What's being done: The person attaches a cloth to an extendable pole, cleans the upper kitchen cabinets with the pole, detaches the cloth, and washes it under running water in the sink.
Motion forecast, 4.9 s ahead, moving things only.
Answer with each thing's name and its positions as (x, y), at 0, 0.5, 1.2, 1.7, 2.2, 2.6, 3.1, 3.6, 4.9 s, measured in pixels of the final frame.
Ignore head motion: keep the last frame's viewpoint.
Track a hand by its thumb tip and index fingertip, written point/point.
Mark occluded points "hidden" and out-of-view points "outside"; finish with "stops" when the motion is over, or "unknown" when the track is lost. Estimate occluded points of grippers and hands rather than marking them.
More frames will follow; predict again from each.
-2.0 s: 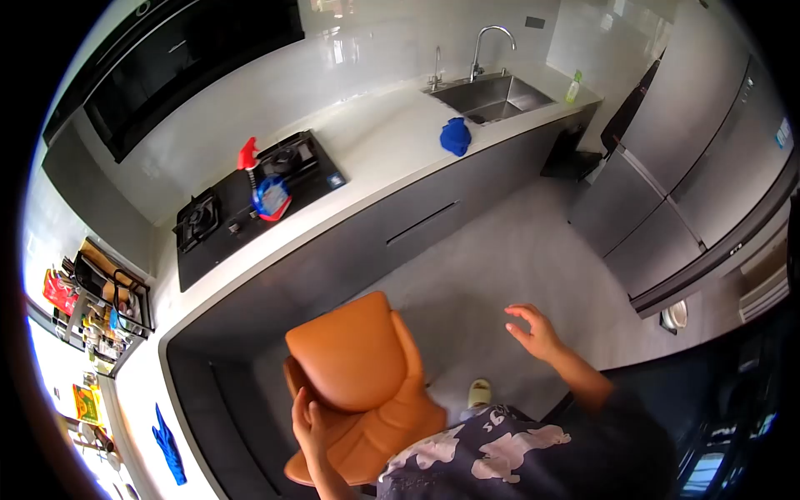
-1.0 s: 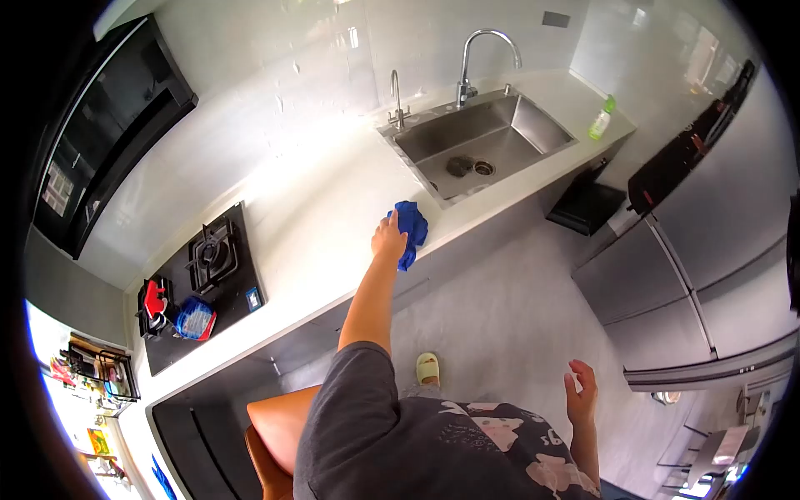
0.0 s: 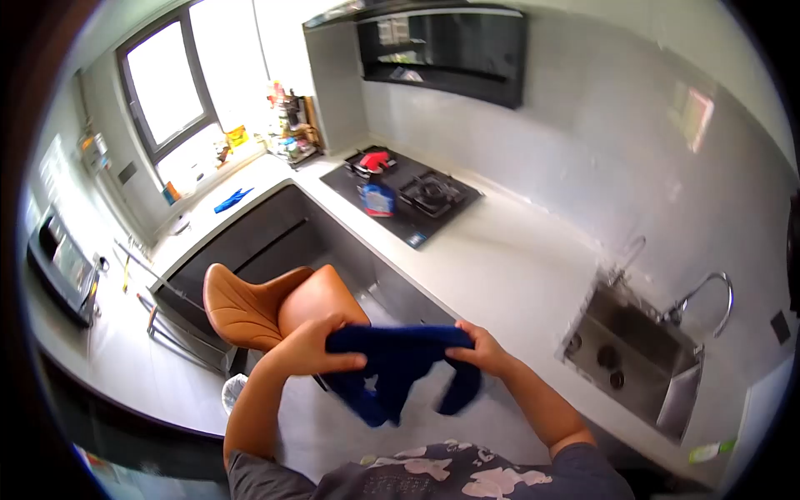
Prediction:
blue cleaning cloth: (398, 360) (260, 434) (223, 443) (190, 429) (183, 384) (167, 361) (174, 369) (171, 382) (299, 396)
extendable metal pole with lilac grip: (160, 280) (160, 280) (160, 280) (160, 280) (158, 278) (155, 271) (164, 264) (130, 296) (363, 497)
left hand: (365, 367)/(356, 331) (198, 453)/(222, 445) (184, 447)/(191, 449) (163, 414)/(167, 417) (158, 377)/(163, 384) (145, 343)/(148, 352) (152, 356)/(156, 364) (150, 367)/(153, 369) (207, 398)/(200, 387)
right hand: (447, 353)/(449, 345) (241, 432)/(235, 420) (208, 412)/(210, 405) (165, 317)/(166, 312) (162, 279)/(165, 274) (155, 277)/(156, 270) (161, 264)/(165, 264) (129, 288)/(134, 293) (349, 484)/(359, 495)

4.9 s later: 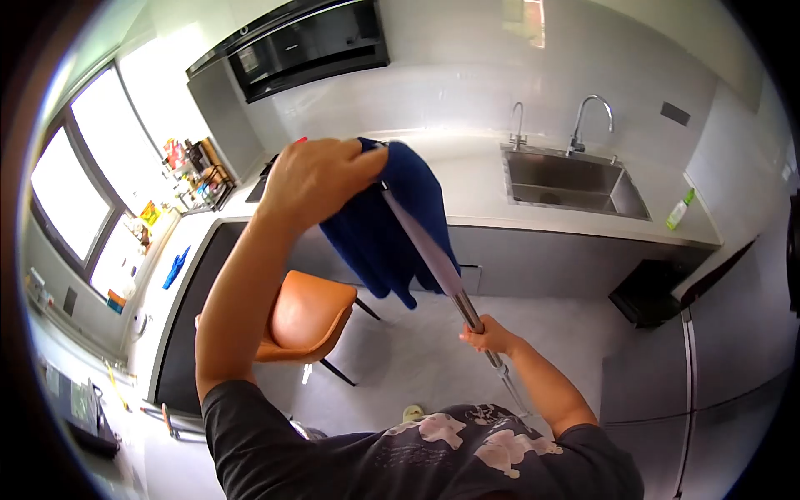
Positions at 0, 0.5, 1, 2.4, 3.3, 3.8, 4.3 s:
blue cleaning cloth: (390, 225) (366, 220) (368, 230) (447, 351) (441, 324) (472, 359) (500, 346)
extendable metal pole with lilac grip: (480, 331) (484, 340) (483, 340) (416, 310) (363, 257) (233, 231) (247, 262)
left hand: (368, 169)/(362, 157) (355, 175)/(347, 158) (390, 209)/(402, 176) outside/(268, 8) (354, 191)/(352, 206) (176, 100)/(188, 95) (198, 99)/(162, 71)
right hand: (461, 337)/(475, 340) (461, 352)/(475, 354) (456, 351)/(472, 355) (431, 358)/(430, 352) (412, 353)/(420, 310) (504, 348)/(490, 350) (525, 337)/(525, 334)

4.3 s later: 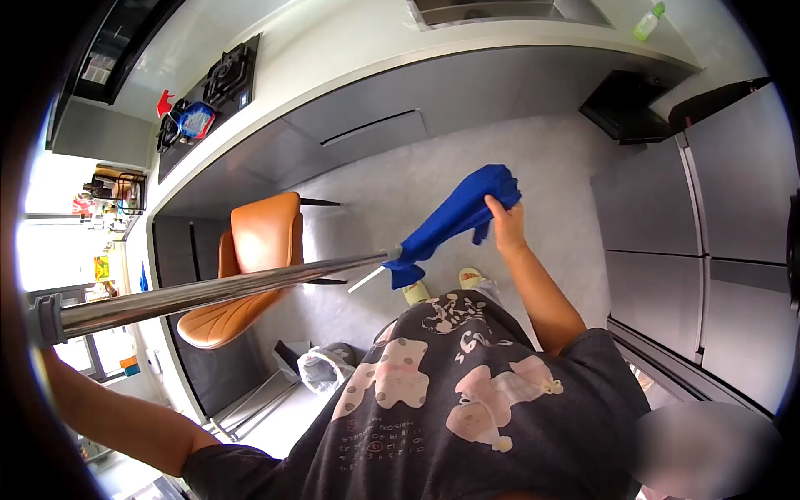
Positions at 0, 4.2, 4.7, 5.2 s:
blue cleaning cloth: (458, 215) hidden hidden (349, 215)

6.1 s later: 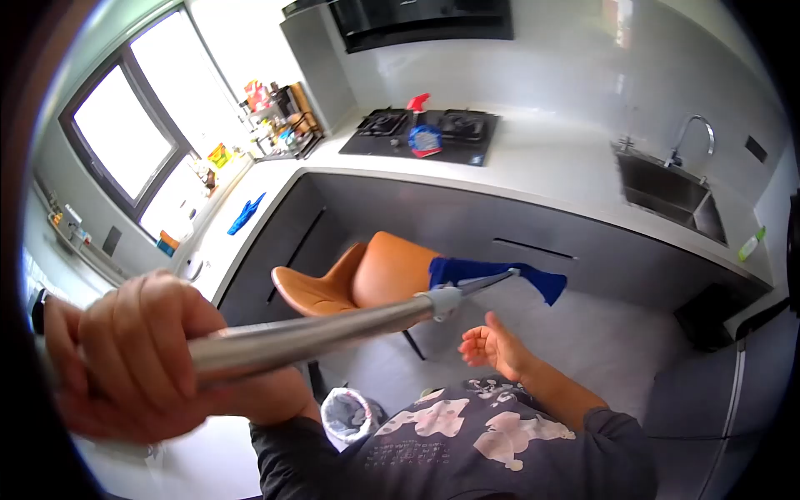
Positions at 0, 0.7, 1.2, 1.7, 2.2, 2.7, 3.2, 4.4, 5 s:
blue cleaning cloth: (498, 272) (453, 147) (485, 31) outside (198, 25) (188, 21) (162, 40) (187, 36) (214, 57)
extendable metal pole with lilac grip: (438, 302) (357, 206) (371, 210) (272, 106) (240, 75) (219, 69) (189, 40) (221, 78) (238, 134)
right hand: (478, 313)/(466, 322) (456, 196)/(461, 207) (447, 141)/(444, 139) (251, 36)/(258, 32) (240, 112)/(248, 85) (225, 115)/(229, 114) (213, 50)/(212, 47) (230, 92)/(232, 92) (229, 158)/(230, 159)

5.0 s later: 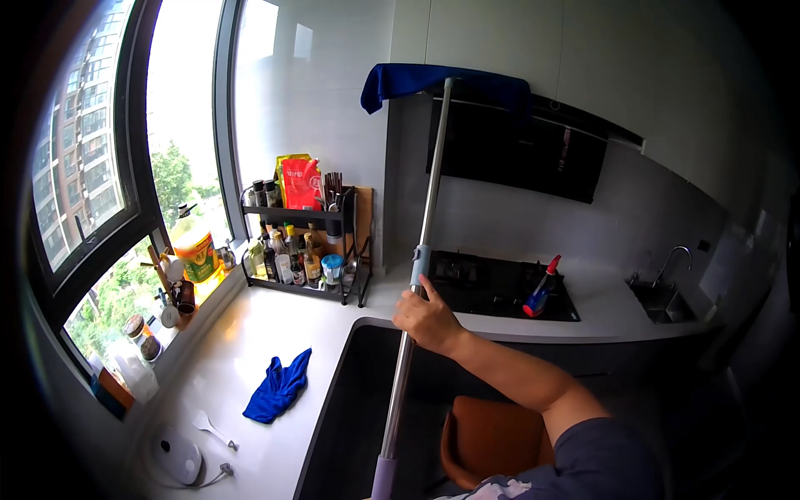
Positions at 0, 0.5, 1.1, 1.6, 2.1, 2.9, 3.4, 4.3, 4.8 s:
blue cleaning cloth: (445, 77) (438, 95) (454, 43) (433, 105) (509, 76) (687, 60) (614, 89) (712, 119) (682, 146)
extendable metal pole with lilac grip: (420, 267) (420, 293) (432, 220) (415, 291) (451, 284) (621, 76) (570, 231) (659, 149) (635, 252)
left hand: outside outside (385, 487)/(389, 484) outside outside (565, 264)/(554, 279) (496, 466)/(492, 459) (615, 328)/(604, 342) (567, 472)/(557, 469)
right hand: (403, 319)/(405, 322) (406, 346)/(411, 351) (413, 275)/(421, 285) (399, 340)/(404, 346) (430, 342)/(437, 348) (585, 124)/(577, 107) (538, 339)/(535, 332) (634, 187)/(630, 184) (614, 311)/(613, 314)

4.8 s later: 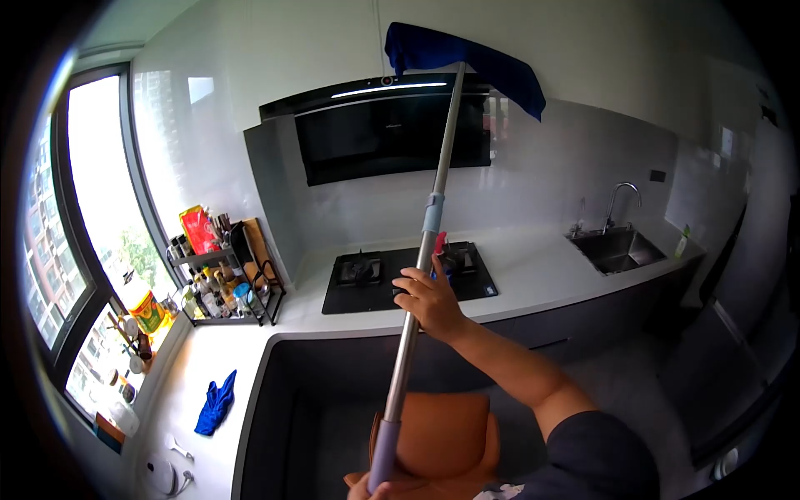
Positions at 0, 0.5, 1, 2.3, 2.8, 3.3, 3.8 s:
blue cleaning cloth: (465, 55) (342, 78) (279, 89) (299, 7) (187, 82) (192, 135) (204, 162)
extendable metal pole with lilac grip: (432, 217) (262, 237) (227, 259) (236, 57) (156, 146) (208, 256) (236, 300)
left hand: (389, 484)/(387, 478) outside outside (159, 303)/(153, 301) (171, 380)/(170, 382) (285, 489)/(291, 485) outside
right hand: (401, 300)/(403, 303) (228, 320)/(228, 320) (208, 329)/(213, 333) (243, 85)/(244, 84) (166, 179)/(165, 181) (227, 305)/(232, 307) (260, 359)/(261, 358)

